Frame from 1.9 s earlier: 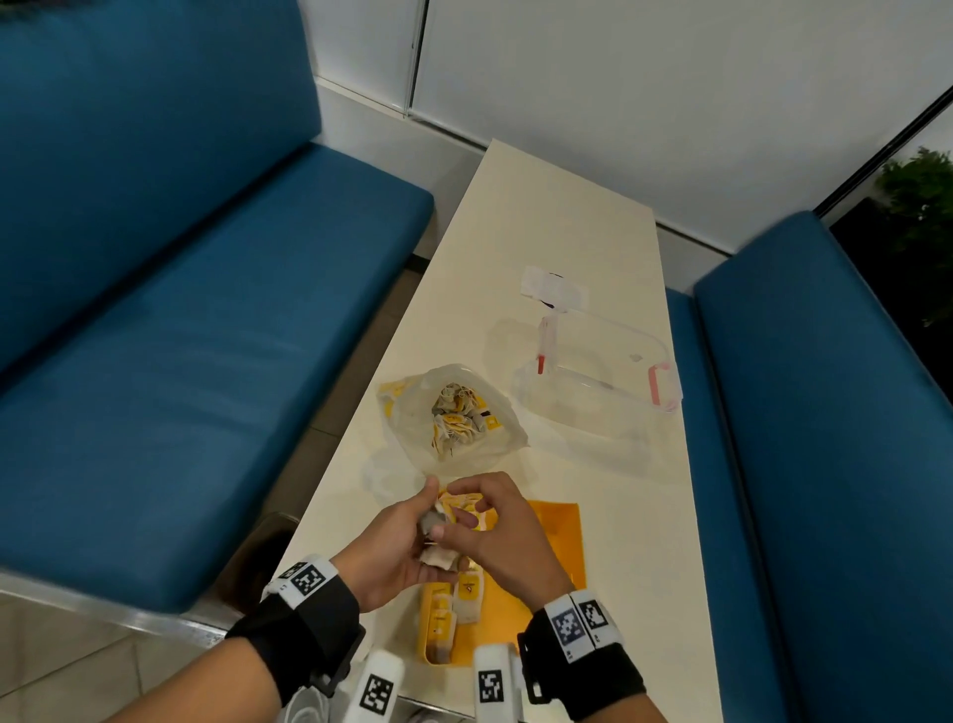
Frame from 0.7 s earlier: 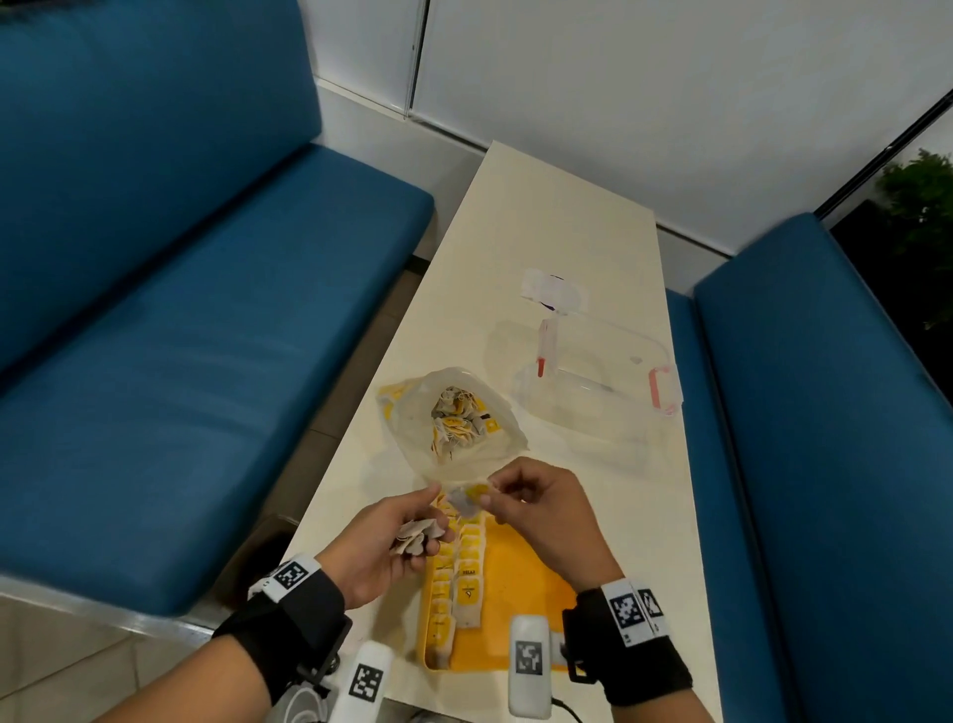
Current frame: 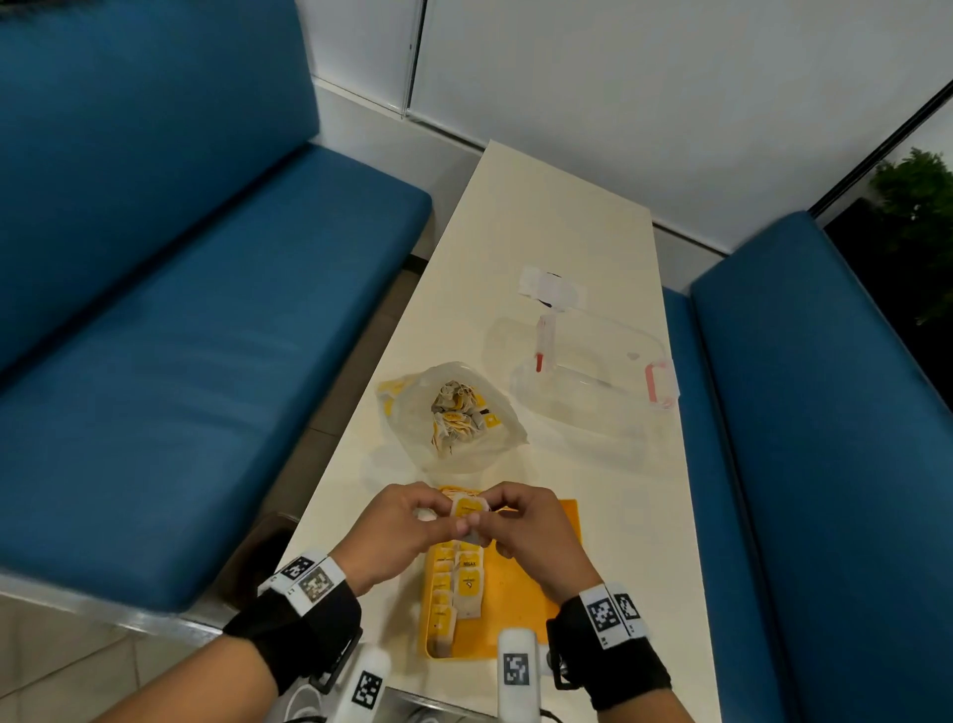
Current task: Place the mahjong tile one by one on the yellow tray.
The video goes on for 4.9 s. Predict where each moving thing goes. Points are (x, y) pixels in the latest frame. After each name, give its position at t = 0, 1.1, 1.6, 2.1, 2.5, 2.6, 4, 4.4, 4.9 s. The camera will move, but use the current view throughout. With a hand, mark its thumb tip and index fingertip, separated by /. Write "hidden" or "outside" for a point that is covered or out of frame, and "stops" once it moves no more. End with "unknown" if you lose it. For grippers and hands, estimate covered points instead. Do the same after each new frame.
small bunch of white and yellow tiles: (427, 516) hidden hidden (419, 537) (433, 512) (432, 509) hidden hidden hidden
white and yellow tile packet: (469, 510) (465, 618) (467, 612) (467, 604) (468, 596) (468, 596) hidden hidden hidden
white and yellow tile packet: hidden hidden hidden hidden (456, 508) (457, 506) (467, 614) stops
left hand: (470, 519)/(460, 521) (446, 569)/(439, 500) (449, 531)/(433, 527) (427, 480)/(456, 519) (452, 517)/(453, 519) (451, 519)/(453, 517) (460, 547)/(456, 553) (456, 537)/(460, 551) (466, 536)/(470, 555)
right hand: (472, 516)/(474, 515) (470, 606)/(482, 599) (474, 587)/(486, 579) (425, 552)/(414, 542) (468, 498)/(466, 499) (469, 498)/(468, 500) (475, 607)/(476, 607) (476, 593)/(473, 599) (482, 563)/(481, 545)

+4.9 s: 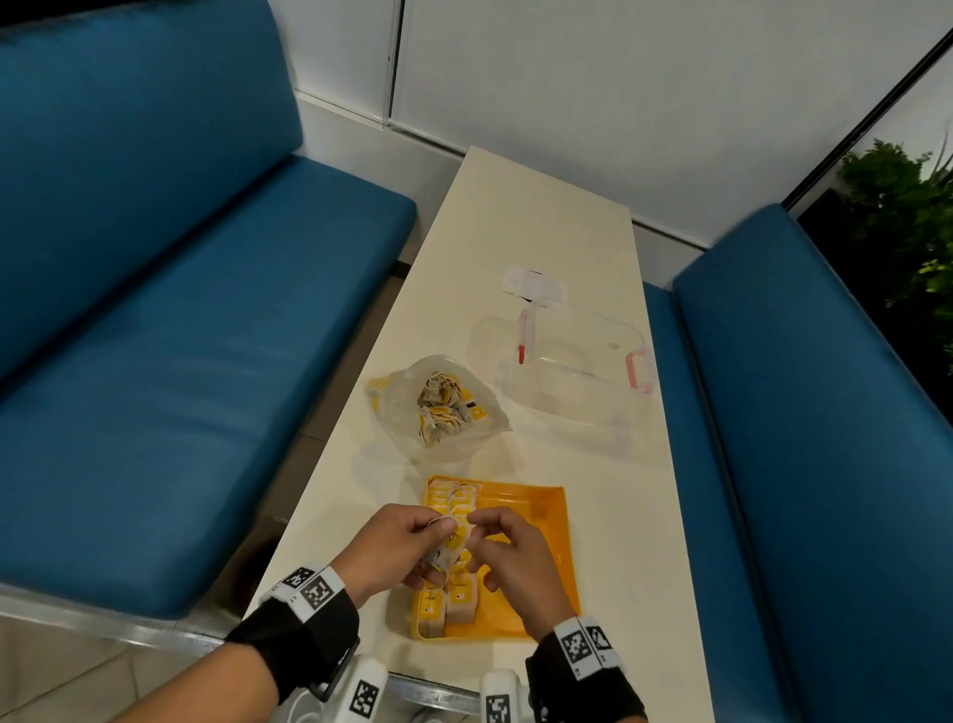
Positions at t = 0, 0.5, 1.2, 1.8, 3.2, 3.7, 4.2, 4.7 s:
clear plastic bag of tiles: (438, 408) (438, 408) (438, 408) (438, 408) (447, 387) (448, 400) stops
white and yellow tile packet: (451, 538) (445, 522) (465, 605) (461, 606) hidden hidden (460, 602) (460, 602)
left hand: (454, 519)/(458, 538) (439, 540)/(438, 540) (435, 565)/(421, 516) (430, 575)/(426, 522) (453, 422)/(459, 409) (458, 416)/(456, 419) (459, 417)/(456, 416) (464, 404)/(469, 411)
right hand: (470, 545)/(468, 528) (455, 524)/(463, 523) (473, 603)/(474, 594) (471, 595)/(472, 590) (490, 390)/(494, 396) (497, 398)/(498, 403) (503, 403)/(502, 408) (510, 398)/(508, 405)

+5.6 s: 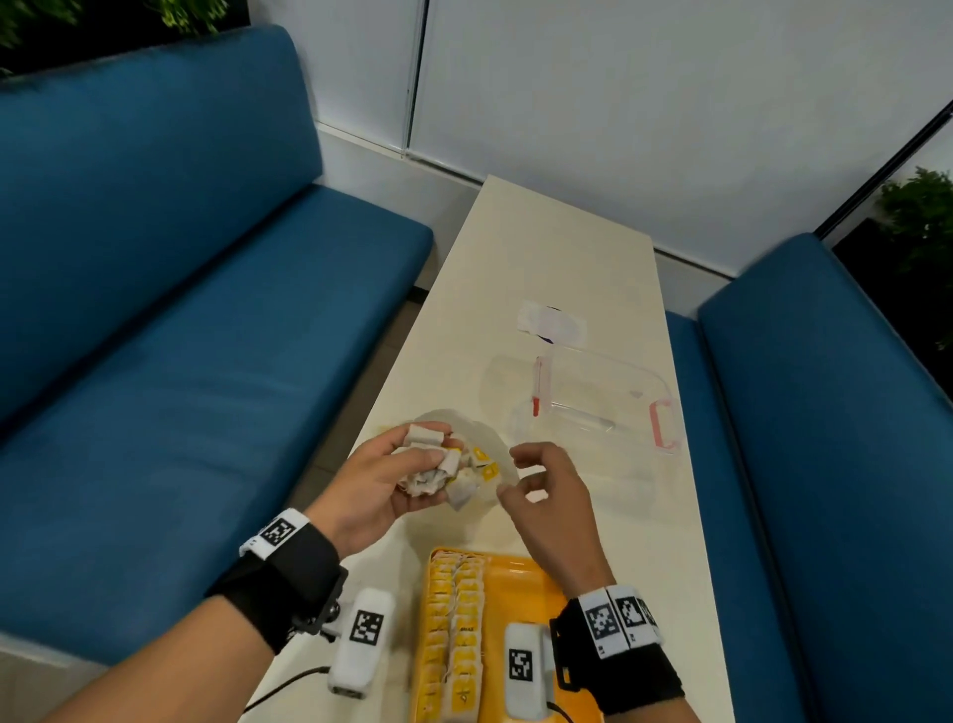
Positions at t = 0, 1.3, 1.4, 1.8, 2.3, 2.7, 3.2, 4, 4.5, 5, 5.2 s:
large handful of white and yellow tiles: (436, 464) (416, 549) (416, 546) (408, 533) (405, 543) (393, 550) (399, 560) (416, 595) (422, 601) (430, 609) (430, 610)
white and yellow tile packet: hidden (440, 572) (442, 575) (440, 559) (447, 562) (461, 565) (469, 599) (464, 713) (459, 721) stops
left hand: (441, 454)/(450, 432) (440, 526)/(445, 512) (448, 542)/(447, 517) (446, 541)/(430, 511) (436, 543)/(423, 519) (427, 551)/(412, 527) (433, 565)/(419, 538) (453, 614)/(440, 582) (460, 625)/(448, 590) (466, 637)/(456, 601) (465, 639)/(455, 602)
right hand: (503, 485)/(511, 455) (450, 544)/(455, 535) (452, 546)/(462, 532) (442, 550)/(458, 555) (463, 556)/(465, 556) (473, 561)/(480, 562) (494, 581)/(500, 579) (469, 715)/(456, 694) outside/(455, 693) outside/(461, 711) outside/(463, 688)

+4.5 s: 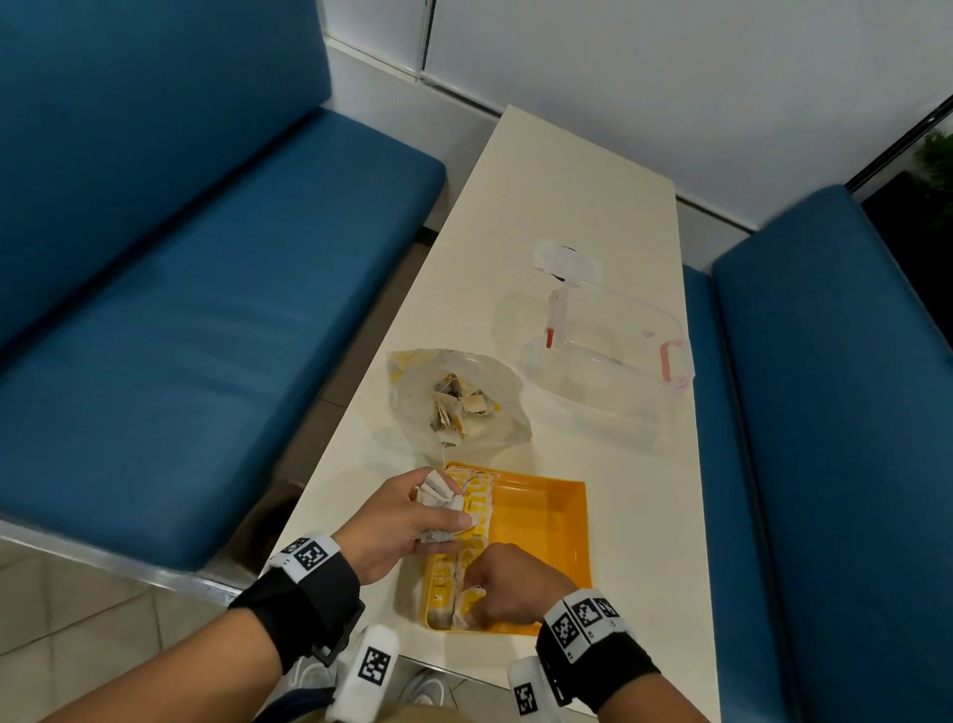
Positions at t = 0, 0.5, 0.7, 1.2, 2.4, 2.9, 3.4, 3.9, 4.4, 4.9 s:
yellow plastic tray: (511, 549) (511, 549) (511, 549) (511, 549) (445, 565) stops
large handful of white and yellow tiles: (438, 502) (444, 510) (444, 511) (444, 512) (374, 508) (388, 505) (383, 526) (370, 494) (356, 496) (367, 497)
white and yellow tile packet: (469, 604) (465, 603) (465, 604) (464, 605) (391, 624) stops
white and yellow tile packet: hidden hidden hidden hidden hidden hidden (425, 511) (432, 506) (459, 498) (441, 512)
left hand: (473, 523)/(461, 496) (478, 534)/(468, 506) (477, 536)/(468, 506) (477, 535)/(463, 510) (404, 527)/(402, 503) (402, 464)/(417, 479) (406, 485)/(423, 487) (406, 509)/(398, 473) (390, 509)/(386, 476) (398, 510)/(394, 483)
right hand: (468, 616)/(463, 587) (459, 618)/(468, 601) (456, 616)/(470, 584) (463, 612)/(476, 569) (518, 527)/(528, 503) (412, 530)/(405, 497) (428, 511)/(426, 506) (444, 504)/(451, 501) (474, 504)/(461, 506) (459, 497)/(452, 500)

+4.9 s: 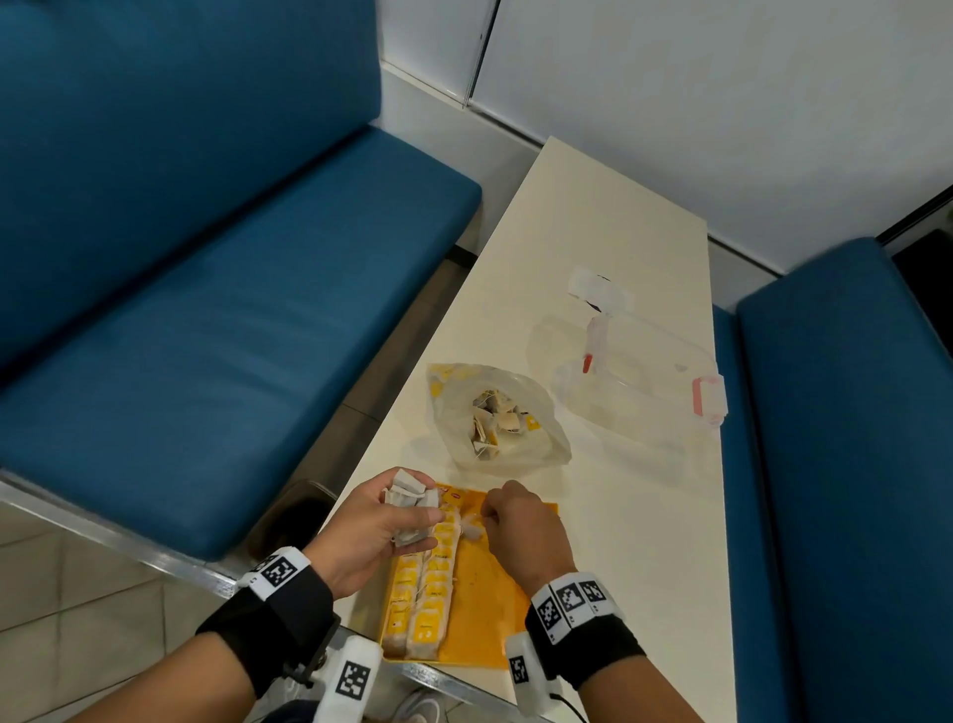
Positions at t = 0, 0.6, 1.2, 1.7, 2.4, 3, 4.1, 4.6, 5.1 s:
large handful of white and yellow tiles: (411, 502) (414, 505) (422, 509) (430, 513) (429, 505) (410, 495) (412, 502) (425, 505) (434, 507)
white and yellow tile packet: hidden hidden hidden hidden (469, 506) (494, 533) (472, 516) stops
left hand: (440, 518)/(436, 491) (443, 520)/(439, 494) (443, 480)/(449, 486) (434, 473)/(458, 492) (462, 512)/(458, 507) (439, 494)/(442, 491) (439, 497)/(442, 494) (430, 456)/(460, 480) (431, 447)/(474, 478)
right hand: (493, 512)/(486, 513) (481, 493)/(487, 495) (478, 497)/(484, 488) (464, 524)/(453, 518) (470, 516)/(478, 511) (506, 524)/(510, 525) (475, 511)/(482, 513) (506, 510)/(505, 508) (460, 500)/(455, 481)

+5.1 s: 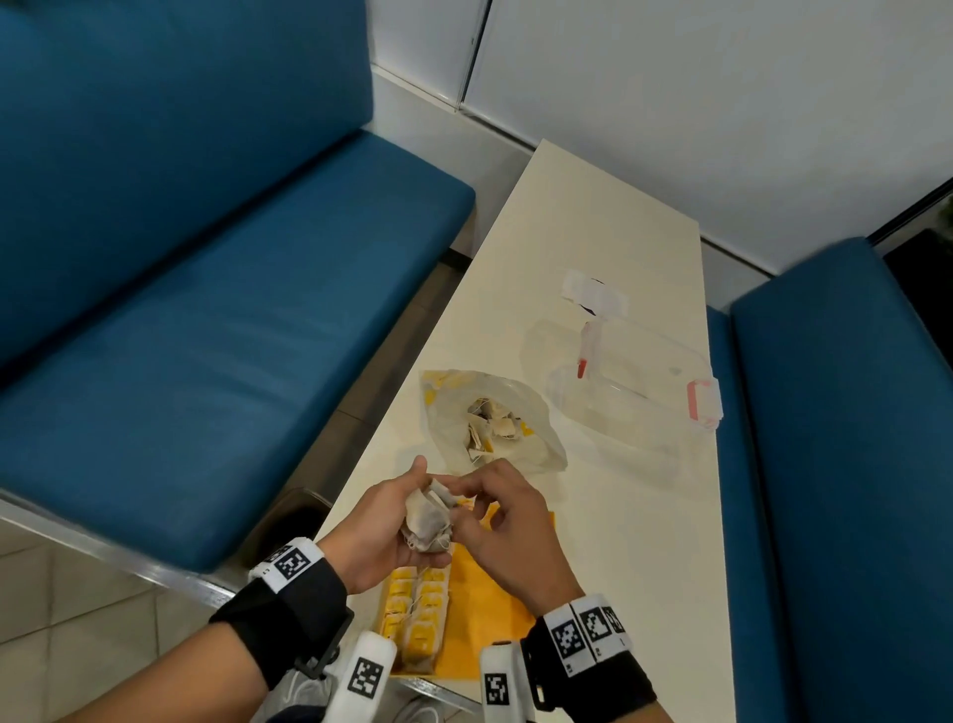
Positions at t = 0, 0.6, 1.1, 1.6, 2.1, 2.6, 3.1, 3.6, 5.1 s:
large handful of white and yellow tiles: (427, 519) (438, 513) (407, 509) (428, 502) (420, 498) (419, 515) (416, 507) (431, 503) (418, 540)
white and yellow tile packet: hidden hidden (478, 492) (470, 503) (483, 555) (469, 534) (468, 528) hidden (469, 524)
left hand: (423, 457)/(468, 488) (424, 448)/(473, 471) (438, 471)/(436, 482) (467, 513)/(466, 505) (450, 492)/(454, 492) (433, 464)/(451, 490) (412, 442)/(453, 482) (432, 445)/(469, 483) (446, 492)/(453, 506)
right hand: (453, 512)/(448, 493) (427, 518)/(429, 508) (489, 487)/(489, 487) (479, 500)/(476, 500) (494, 546)/(493, 545) (477, 540)/(482, 536) (485, 520)/(496, 528) (434, 520)/(426, 508) (480, 553)/(485, 550)

